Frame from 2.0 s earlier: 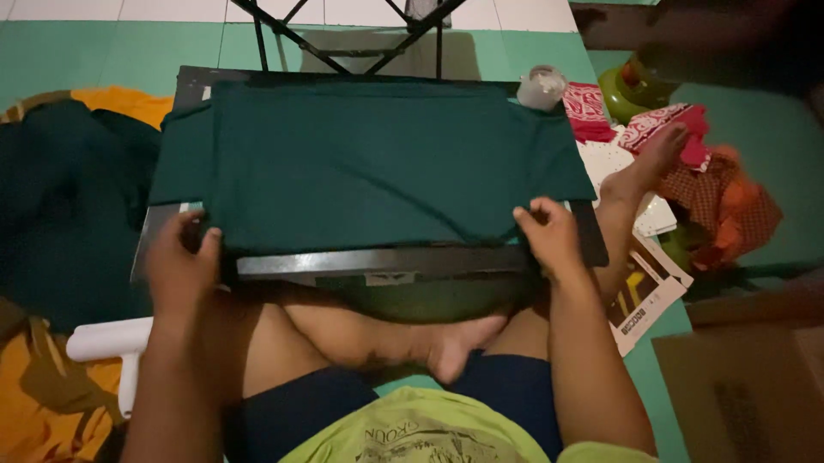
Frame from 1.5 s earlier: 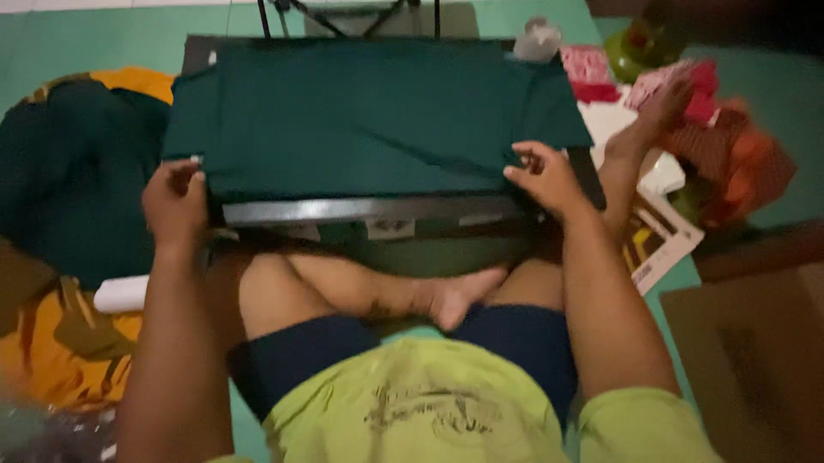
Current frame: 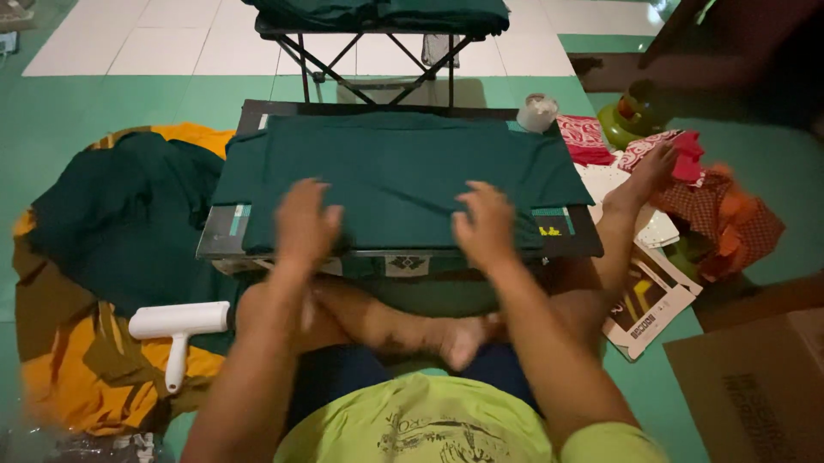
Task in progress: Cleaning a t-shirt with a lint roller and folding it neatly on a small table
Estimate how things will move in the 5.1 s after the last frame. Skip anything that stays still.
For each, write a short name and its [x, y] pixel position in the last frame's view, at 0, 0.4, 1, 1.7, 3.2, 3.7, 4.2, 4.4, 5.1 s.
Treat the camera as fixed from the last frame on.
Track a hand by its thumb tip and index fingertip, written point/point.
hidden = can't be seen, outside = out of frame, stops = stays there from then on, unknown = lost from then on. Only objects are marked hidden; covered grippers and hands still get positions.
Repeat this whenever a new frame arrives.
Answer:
left hand: [338, 207]/[327, 186] [352, 209]/[334, 185] [325, 204]/[305, 183] [324, 200]/[305, 180] [285, 214]/[267, 195] [283, 249]/[270, 218] [265, 250]/[249, 237] [267, 247]/[246, 239] [527, 252]/[518, 231]
right hand: [460, 213]/[457, 201] [476, 199]/[492, 178] [487, 138]/[489, 123] [495, 115]/[499, 112] [516, 210]/[530, 186] [533, 227]/[542, 224] [526, 237]/[543, 238] [533, 238]/[545, 244] [582, 189]/[604, 186]

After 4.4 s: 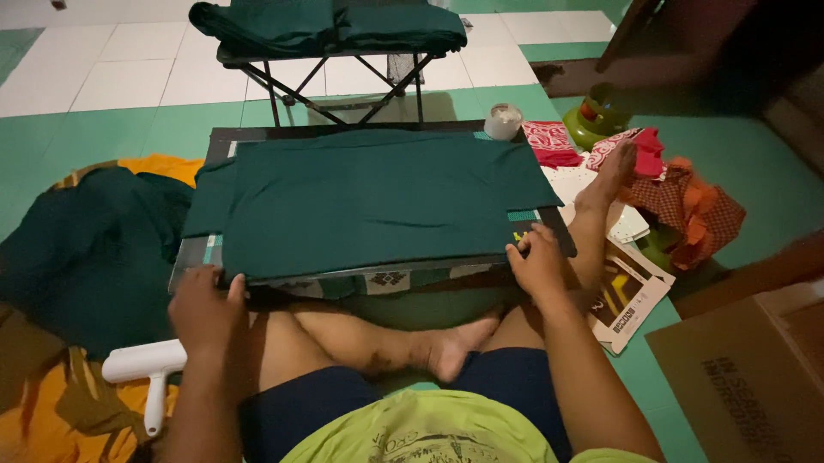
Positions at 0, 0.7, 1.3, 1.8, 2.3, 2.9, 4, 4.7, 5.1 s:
dark green t-shirt: [367, 202] [359, 203] [361, 204] [356, 204] [350, 202] [295, 193] [280, 200] [403, 191] [403, 197]
left hand: [242, 279]/[220, 272] [504, 262]/[494, 242] [511, 240]/[502, 236] [506, 244]/[499, 235] [491, 227]/[489, 225] [302, 218]/[302, 209] [230, 246]/[211, 254] [367, 233]/[359, 243] [353, 156]/[336, 154]
right hand: [509, 246]/[521, 251] [553, 194]/[573, 190] [549, 165]/[549, 169] [474, 137]/[483, 135] [461, 138]/[466, 139] [313, 103]/[314, 104] [335, 175]/[355, 159] [473, 180]/[482, 180] [412, 200]/[417, 198]

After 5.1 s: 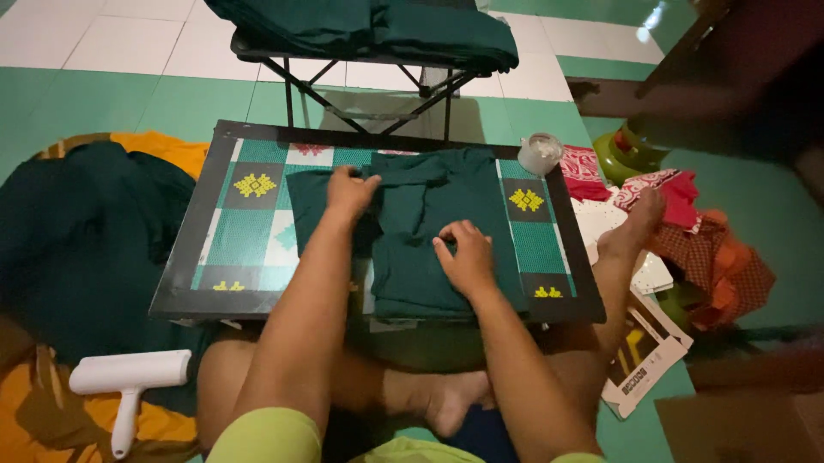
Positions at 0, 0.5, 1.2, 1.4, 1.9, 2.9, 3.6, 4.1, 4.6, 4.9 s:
dark green t-shirt: [425, 231] [410, 229] [425, 226] [429, 223] [420, 223] [411, 224] [407, 224] [410, 225] [403, 230] [393, 228]
left hand: [375, 177]/[355, 170] [288, 248]/[276, 241] [395, 166]/[388, 160] [395, 164]/[387, 160] [377, 159]/[373, 157] [387, 205]/[361, 175] [426, 293]/[434, 259] [403, 317]/[401, 316] [331, 222]/[310, 202] [298, 187]/[290, 185]
right hand: [436, 241]/[441, 239] [437, 243]/[443, 238] [386, 304]/[394, 283] [381, 300]/[388, 280] [392, 311]/[401, 310] [440, 270]/[449, 239] [483, 148]/[485, 145] [468, 147]/[469, 154] [426, 162]/[430, 152] [426, 171]/[426, 163]

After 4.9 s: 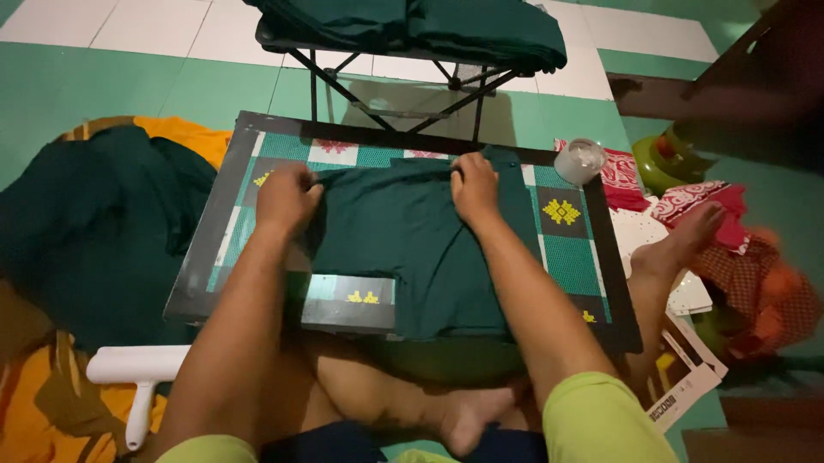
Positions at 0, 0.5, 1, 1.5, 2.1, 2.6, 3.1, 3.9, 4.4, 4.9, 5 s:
dark green t-shirt: [418, 242] [423, 236] [427, 243] [475, 271] [475, 271] [481, 243] [455, 243] [455, 243] [449, 234] [492, 255] [496, 262]
left hand: [320, 189]/[311, 186] [328, 182]/[315, 187] [331, 183]/[303, 163] [384, 225]/[350, 199] [455, 211]/[446, 188] [441, 187]/[439, 164] [441, 188]/[438, 162] [336, 198]/[320, 173] [338, 198]/[326, 192] [484, 216]/[465, 192] [488, 237]/[472, 218]
right hand: [454, 176]/[454, 168] [458, 175]/[460, 170] [463, 182]/[467, 157] [494, 209]/[519, 187] [439, 345]/[432, 307] [425, 342]/[438, 341] [496, 251]/[517, 220] [521, 322]/[526, 280] [413, 361]/[414, 315] [426, 363]/[438, 349] [426, 364]/[443, 351]

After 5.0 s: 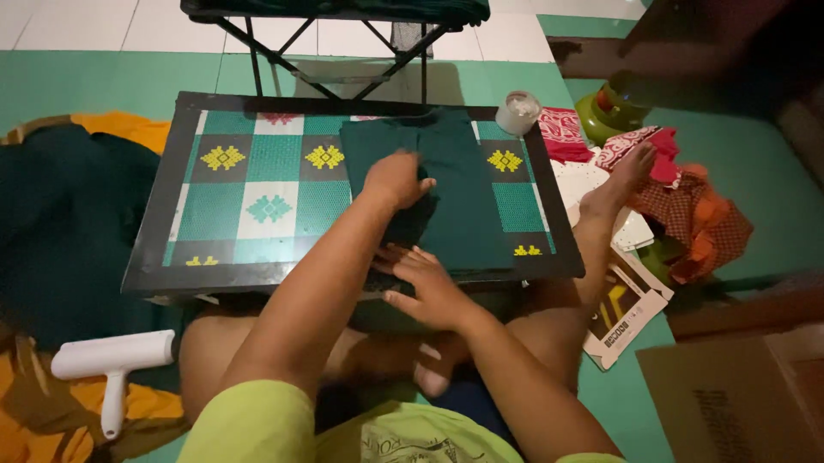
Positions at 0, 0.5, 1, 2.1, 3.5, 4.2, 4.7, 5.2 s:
dark green t-shirt: [438, 203] [421, 190] [421, 190] [418, 226] [411, 196] [401, 200] [400, 192] outside
left hand: [431, 184]/[416, 169] [378, 222]/[383, 190] [371, 284]/[382, 271] [356, 277]/[381, 259] [354, 173]/[345, 172] [308, 209]/[314, 191] [359, 199]/[345, 192] outside
right hand: [378, 298]/[394, 287] [414, 292]/[403, 235] [485, 282]/[470, 263] [505, 293]/[471, 261] [451, 189]/[455, 181] [491, 204]/[492, 191] [446, 196]/[446, 191] outside

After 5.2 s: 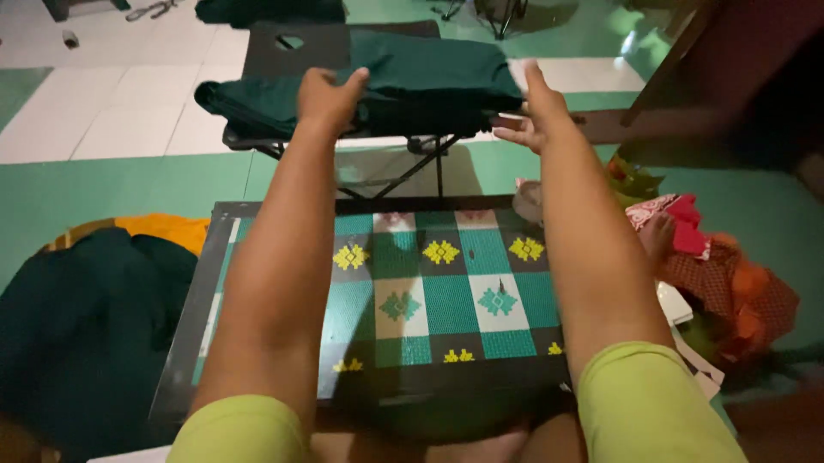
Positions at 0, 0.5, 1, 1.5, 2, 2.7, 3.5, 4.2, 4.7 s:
dark green t-shirt: [431, 71] [415, 116] [415, 116] [415, 116] [415, 116] hidden hidden hidden hidden
dark green t-shirt: [97, 322] [97, 322] [97, 322] [97, 322] [85, 340] [73, 335] [366, 349] outside [419, 438]
left hand: [363, 71]/[333, 76] [375, 368]/[364, 326] [169, 369]/[134, 362] [146, 403]/[142, 399] [152, 402]/[150, 397] outside [370, 430]/[350, 403] outside/[299, 460] [242, 360]/[247, 349]
right hand: [529, 62]/[532, 83] [395, 335]/[399, 302] [395, 334]/[396, 306] [394, 340]/[398, 308] [394, 340]/[398, 307] [398, 343]/[398, 317] [539, 321]/[524, 308] [705, 363]/[674, 327] [631, 317]/[630, 300]

